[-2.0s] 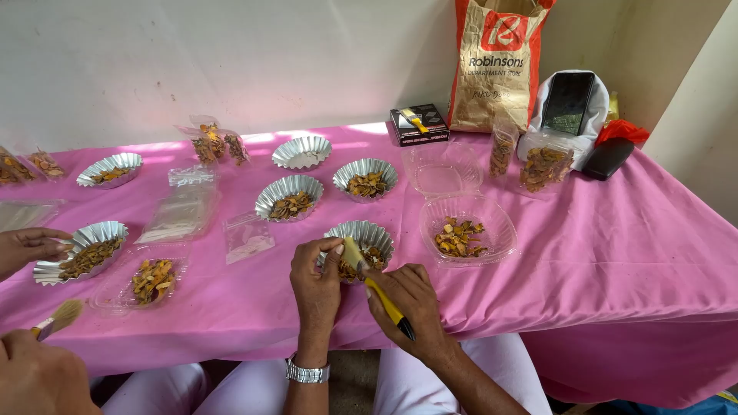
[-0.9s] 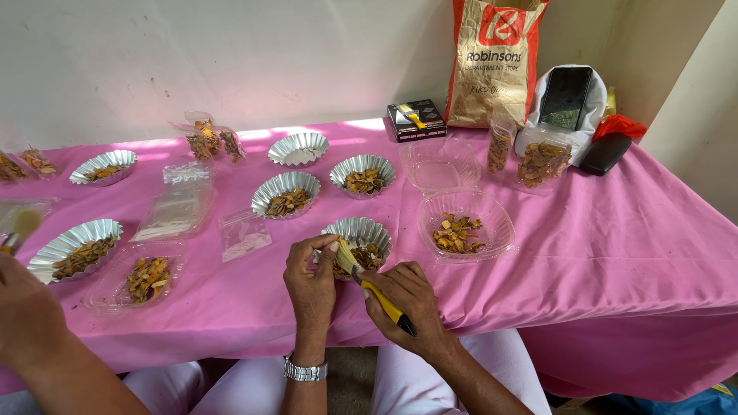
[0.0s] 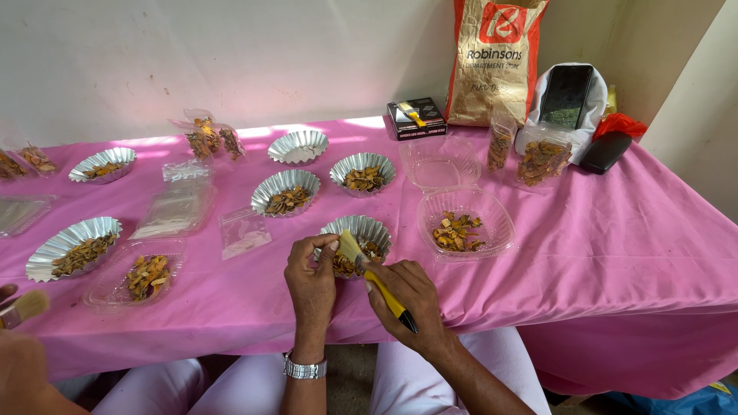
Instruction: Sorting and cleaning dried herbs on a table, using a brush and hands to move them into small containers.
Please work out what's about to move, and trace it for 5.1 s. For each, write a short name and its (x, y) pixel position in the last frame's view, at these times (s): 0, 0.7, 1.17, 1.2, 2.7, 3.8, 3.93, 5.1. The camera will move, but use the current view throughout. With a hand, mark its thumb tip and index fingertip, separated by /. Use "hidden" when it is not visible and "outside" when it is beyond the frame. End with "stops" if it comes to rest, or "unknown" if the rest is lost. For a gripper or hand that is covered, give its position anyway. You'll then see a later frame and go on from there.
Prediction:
yellow-handled brush with black tip: (374, 281) (388, 282) (393, 294) (393, 294) (389, 273) (386, 278) (390, 273) (386, 280)
left hand: (333, 243)/(334, 238) (375, 228)/(379, 226) (433, 208)/(444, 211) (435, 207)/(445, 207) (354, 236)/(356, 234) (342, 239)/(343, 235) (344, 241)/(344, 241) (337, 236)/(338, 234)
right hand: (370, 286)/(363, 263) (378, 279)/(375, 255) (381, 288)/(382, 277) (382, 288)/(383, 277) (384, 281)/(383, 257) (380, 281)/(374, 262) (384, 280)/(381, 256) (383, 284)/(377, 269)

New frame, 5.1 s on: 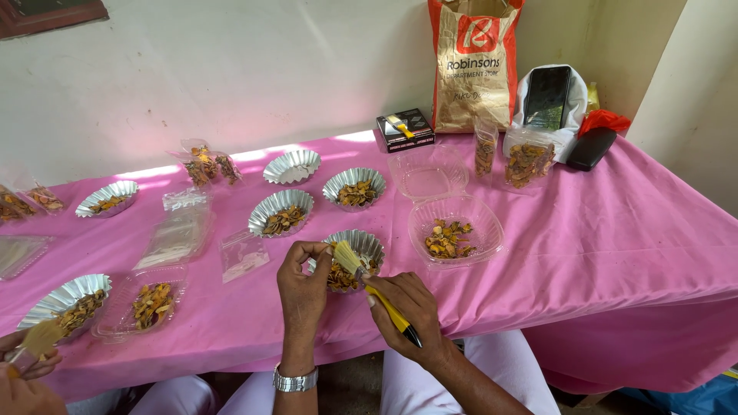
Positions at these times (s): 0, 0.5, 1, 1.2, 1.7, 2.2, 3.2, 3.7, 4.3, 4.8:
yellow-handled brush with black tip: (375, 292) (379, 289) (386, 284) (386, 284) (380, 288) (377, 292) (380, 287) (384, 297) (404, 270) (402, 274)
left hand: (328, 252)/(329, 250) (329, 251)/(328, 250) (334, 253)/(335, 244) (336, 254)/(332, 241) (330, 254)/(333, 255) (333, 253)/(332, 256) (328, 248)/(329, 253) (418, 212)/(424, 221) (346, 250)/(354, 254) (335, 266)/(345, 271)
right hand: (372, 296)/(365, 282) (377, 294)/(370, 274) (385, 289)/(381, 270) (386, 289)/(382, 269) (378, 293)/(373, 274) (376, 296)/(370, 279) (376, 292)/(371, 274) (378, 294)/(377, 292) (395, 279)/(401, 252) (395, 281)/(396, 257)

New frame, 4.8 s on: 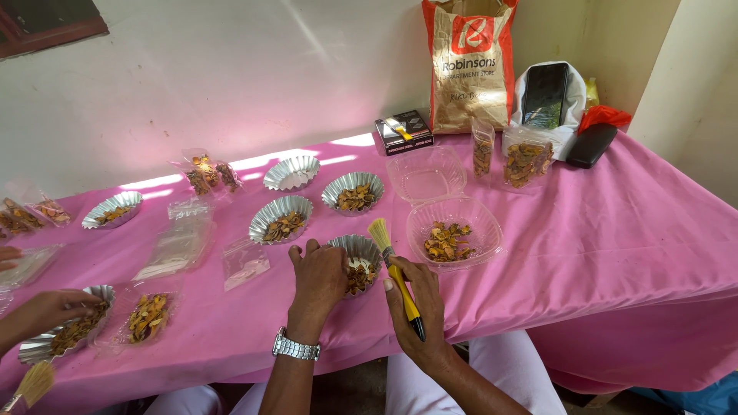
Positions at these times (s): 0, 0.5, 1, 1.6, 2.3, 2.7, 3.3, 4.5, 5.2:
yellow-handled brush with black tip: (397, 278) (395, 279) (379, 292) (385, 286) (380, 291) (380, 289) (383, 286) (394, 284) (394, 284)
left hand: (334, 270)/(344, 275) (341, 255)/(347, 256) (339, 245)/(343, 248) (341, 248)/(343, 246) (340, 259)/(345, 253) (341, 261)/(345, 251) (339, 250)/(341, 241) (336, 261)/(350, 268) (347, 257)/(351, 257)
right hand: (390, 285)/(391, 261) (389, 285)/(387, 263) (376, 294)/(368, 277) (382, 290)/(377, 271) (375, 297)/(369, 278) (375, 293)/(370, 273) (377, 289)/(374, 267) (388, 288)/(386, 266) (388, 288)/(386, 268)

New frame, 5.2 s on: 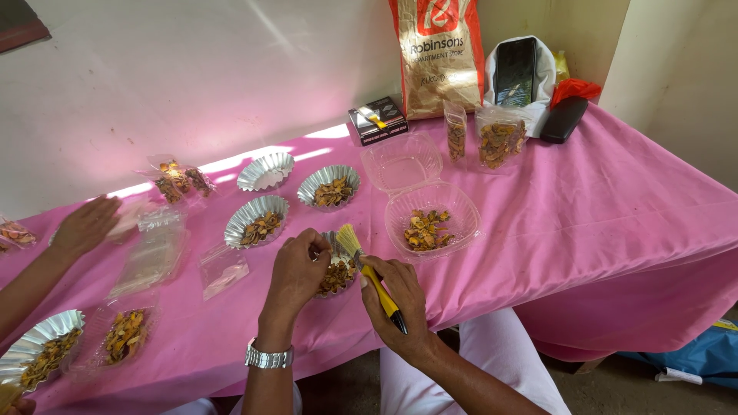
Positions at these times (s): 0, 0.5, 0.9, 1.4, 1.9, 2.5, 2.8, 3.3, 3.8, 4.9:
yellow-handled brush with black tip: (371, 278) (366, 285) (365, 284) (369, 295) (376, 268) (374, 270) (373, 271) (369, 274) (360, 283) (360, 281)
dried herb slice: hidden hidden hidden hidden hidden hidden hidden (333, 245) (328, 242) (339, 276)
left hand: (326, 254)/(330, 253) (321, 246)/(323, 248) (320, 243)/(320, 244) (399, 208)/(408, 217) (323, 240)/(329, 250) (327, 257)/(335, 264) (328, 254)/(335, 258) (330, 245)/(334, 246) (327, 245)/(330, 241) (329, 288)/(333, 289)
right hand: (366, 282)/(362, 262) (361, 290)/(354, 270) (361, 289)/(354, 271) (361, 290)/(361, 291) (371, 274)/(370, 251) (369, 275)/(366, 254) (368, 276)/(364, 254) (365, 279)/(360, 259) (358, 289)/(349, 269) (350, 281)/(341, 272)

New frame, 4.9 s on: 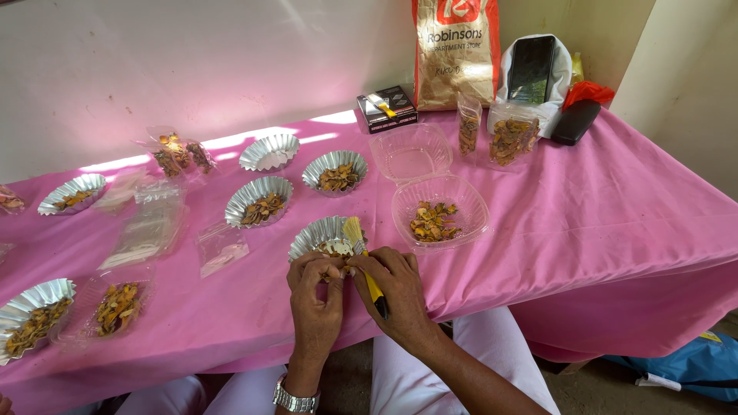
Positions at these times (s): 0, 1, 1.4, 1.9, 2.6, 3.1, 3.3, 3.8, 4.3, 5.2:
yellow-handled brush with black tip: (368, 272) (366, 271) (367, 270) (358, 237) (348, 245) (364, 272) (366, 272) (373, 298) (378, 278) (383, 269)
dried herb slice: (345, 265) (344, 266) (345, 265) (320, 263) (317, 259) (318, 261) (322, 260) hidden hidden hidden
left hand: (334, 277)/(338, 278) (341, 275)/(342, 278) (337, 276)/(339, 278) (319, 270)/(323, 260) (316, 264)/(319, 257) (315, 268)/(321, 258) (318, 267)/(323, 256) (408, 216)/(425, 223) (398, 194)/(414, 186) (321, 262)/(342, 255)
right hand: (357, 272)/(349, 262) (359, 275)/(351, 263) (357, 271)/(350, 261) (347, 237)/(347, 235) (338, 252)/(332, 245) (357, 272)/(347, 261) (360, 277)/(353, 263) (365, 294)/(364, 274) (370, 276)/(363, 264) (375, 274)/(365, 262)

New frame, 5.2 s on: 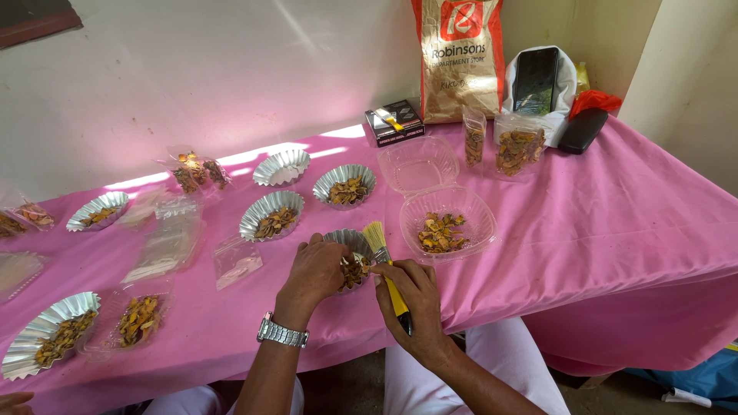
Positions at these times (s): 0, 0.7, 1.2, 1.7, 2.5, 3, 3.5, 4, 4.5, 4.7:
yellow-handled brush with black tip: (387, 277) (388, 276) (388, 275) (387, 278) (380, 285) (384, 283) (374, 290) (379, 284) (383, 298) (385, 292)
left hand: (330, 272)/(350, 264) (330, 260)/(337, 261) (344, 257)/(344, 268) (338, 250)/(336, 252) (334, 244)/(341, 238) (334, 245)/(342, 241) (336, 247)/(336, 242) (336, 244)/(343, 239) (419, 212)/(432, 207) (410, 197)/(417, 187)
right hand: (380, 282)/(371, 270) (380, 282)/(370, 270) (379, 282)/(371, 268) (381, 283)/(372, 269) (375, 291)/(364, 281) (381, 289)/(369, 275) (371, 296)/(361, 290) (375, 290)/(365, 280) (375, 299)/(374, 286) (376, 287)/(372, 277)

